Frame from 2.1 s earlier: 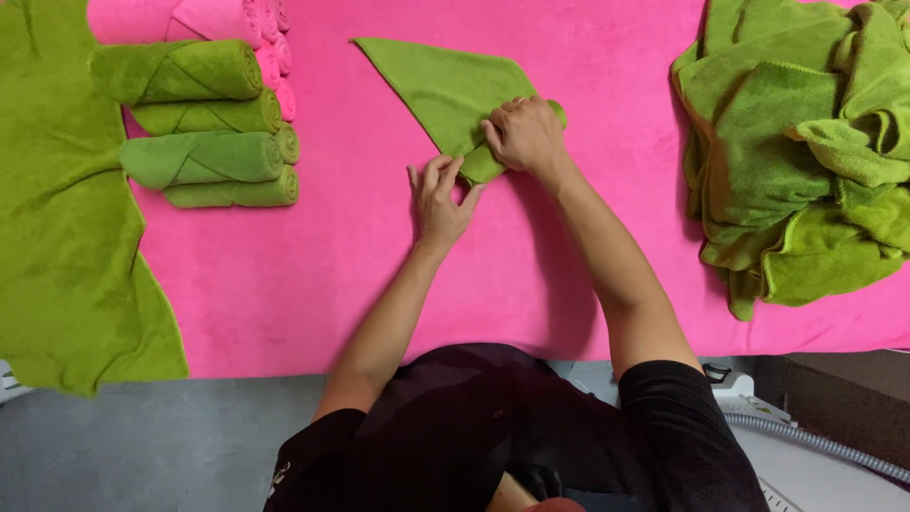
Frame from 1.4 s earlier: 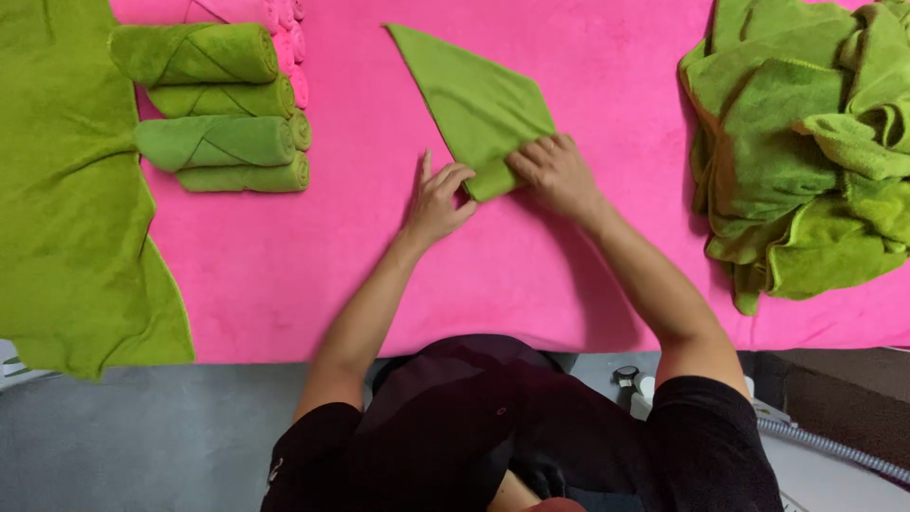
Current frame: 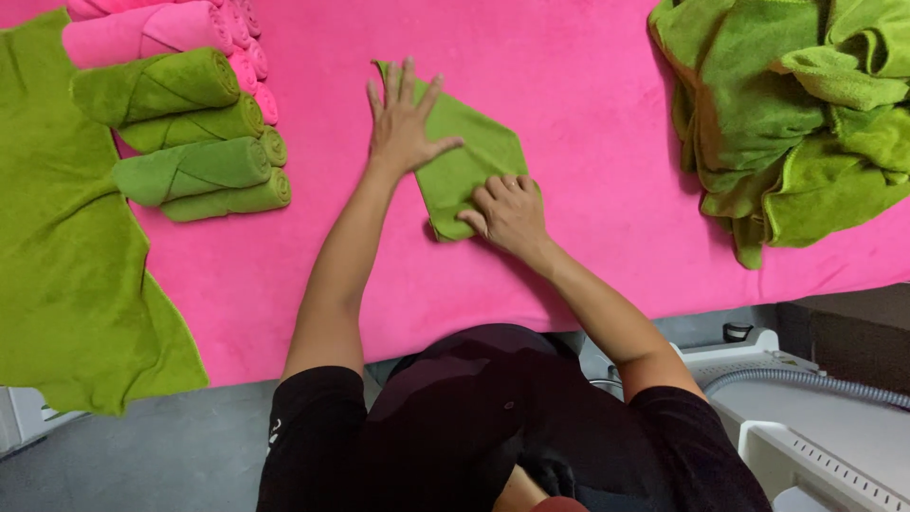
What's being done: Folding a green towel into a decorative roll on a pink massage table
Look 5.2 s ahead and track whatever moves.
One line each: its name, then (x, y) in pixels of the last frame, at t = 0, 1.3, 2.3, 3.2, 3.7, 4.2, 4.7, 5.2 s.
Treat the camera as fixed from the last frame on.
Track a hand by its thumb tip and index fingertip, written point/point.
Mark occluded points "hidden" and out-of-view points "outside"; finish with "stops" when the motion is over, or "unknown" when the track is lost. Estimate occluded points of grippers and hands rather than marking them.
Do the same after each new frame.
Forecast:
green towel: (466, 162) (446, 147) (433, 134) (413, 239) (435, 229) (445, 239) stops
left hand: (468, 138)/(440, 70) (431, 192)/(417, 175) (432, 182)/(414, 180) (425, 243)/(442, 185) (457, 227)/(477, 185) (476, 224)/(479, 216) (471, 229)/(475, 228) (473, 227)/(470, 228)
right hand: (454, 213)/(482, 200) (446, 165)/(469, 166) (457, 170)/(446, 136) (472, 240)/(474, 219) (489, 247)/(475, 212) (478, 238)/(482, 228) (488, 223)/(486, 214) (476, 224)/(478, 214)

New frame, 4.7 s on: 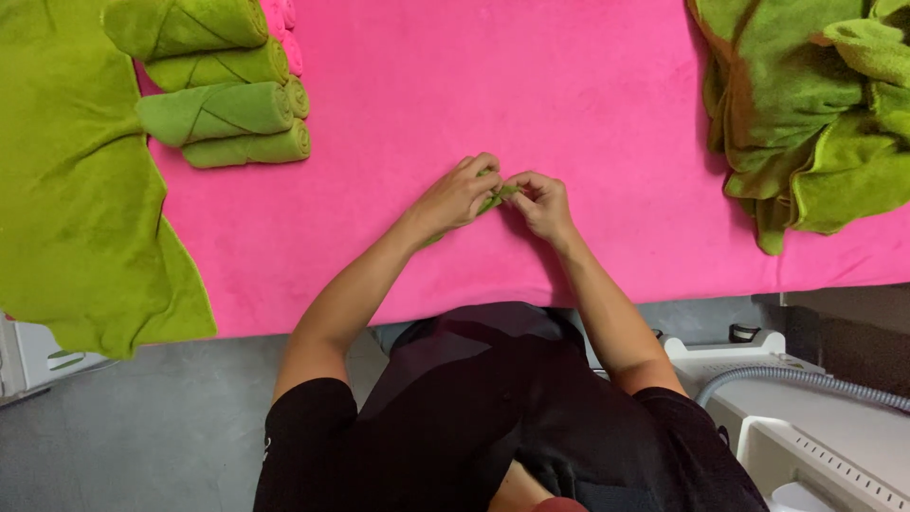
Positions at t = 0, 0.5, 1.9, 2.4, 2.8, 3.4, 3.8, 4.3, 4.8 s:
green towel: (469, 206) (463, 205) (448, 211) (458, 176) (473, 179) (451, 128) (469, 182) (471, 178) (464, 167)
left hand: (488, 197)/(493, 196) (491, 193)/(489, 194) (482, 219)/(484, 159) (451, 185)/(404, 128) (467, 217)/(458, 153) (481, 163)/(439, 58) (473, 227)/(464, 158) (457, 212)/(461, 157) (454, 211)/(451, 149)
right hand: (504, 195)/(504, 185) (494, 193)/(497, 182) (486, 184)/(482, 202) (480, 219)/(485, 169) (487, 196)/(488, 154) (442, 94)/(464, 73) (460, 199)/(480, 147) (488, 204)/(482, 158) (475, 188)/(471, 145)

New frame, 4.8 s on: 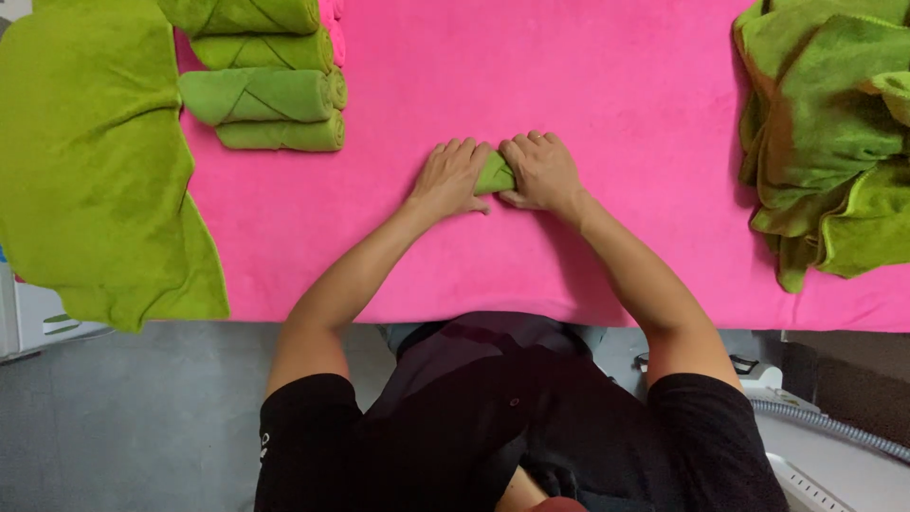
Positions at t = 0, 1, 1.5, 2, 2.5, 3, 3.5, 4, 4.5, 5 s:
green towel: (493, 172) (490, 182) (493, 187) (497, 170) (501, 169) (498, 173) (497, 172) (494, 176) (489, 171) (486, 154)
left hand: (478, 215)/(483, 153) (480, 217)/(483, 159) (481, 227)/(484, 166) (494, 204)/(478, 151) (471, 177)/(461, 146) (466, 156)/(466, 154) (431, 164)/(439, 132) (466, 205)/(454, 148) (456, 205)/(437, 147) (440, 169)/(428, 136)
right hand: (502, 194)/(503, 150) (498, 207)/(498, 159) (504, 214)/(503, 166) (511, 192)/(516, 147) (553, 151)/(555, 123) (537, 137)/(533, 142) (589, 141)/(568, 122) (528, 197)/(547, 133) (524, 192)/(542, 131) (534, 168)/(552, 119)

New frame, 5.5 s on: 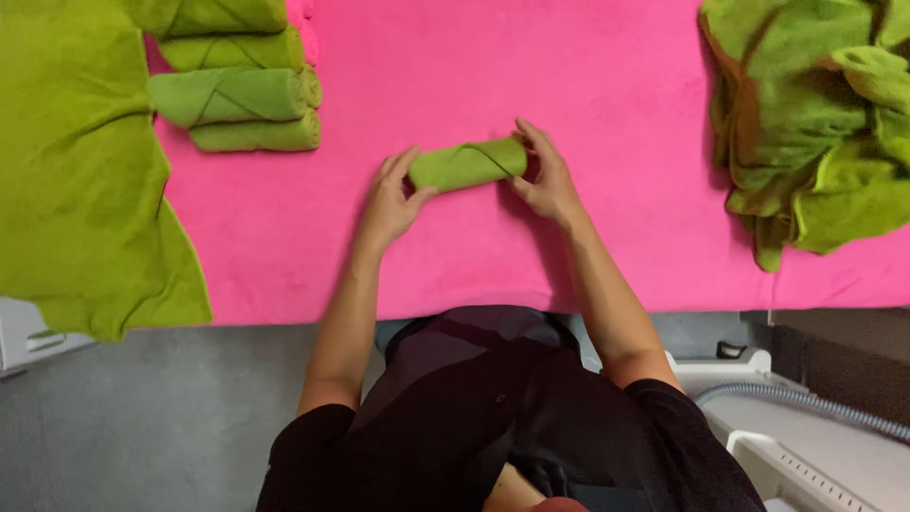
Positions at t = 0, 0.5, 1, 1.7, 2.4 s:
green towel: (468, 164) (461, 178) (482, 170) (212, 51) (212, 46)
left hand: (434, 191)/(415, 147) (452, 217)/(456, 154) (469, 181)/(480, 149) (201, 84)/(191, 14) (199, 79)/(197, 8)
right hand: (510, 179)/(517, 118) (486, 205)/(479, 146) (504, 178)/(505, 126) (529, 140)/(533, 115) (526, 135)/(528, 116)

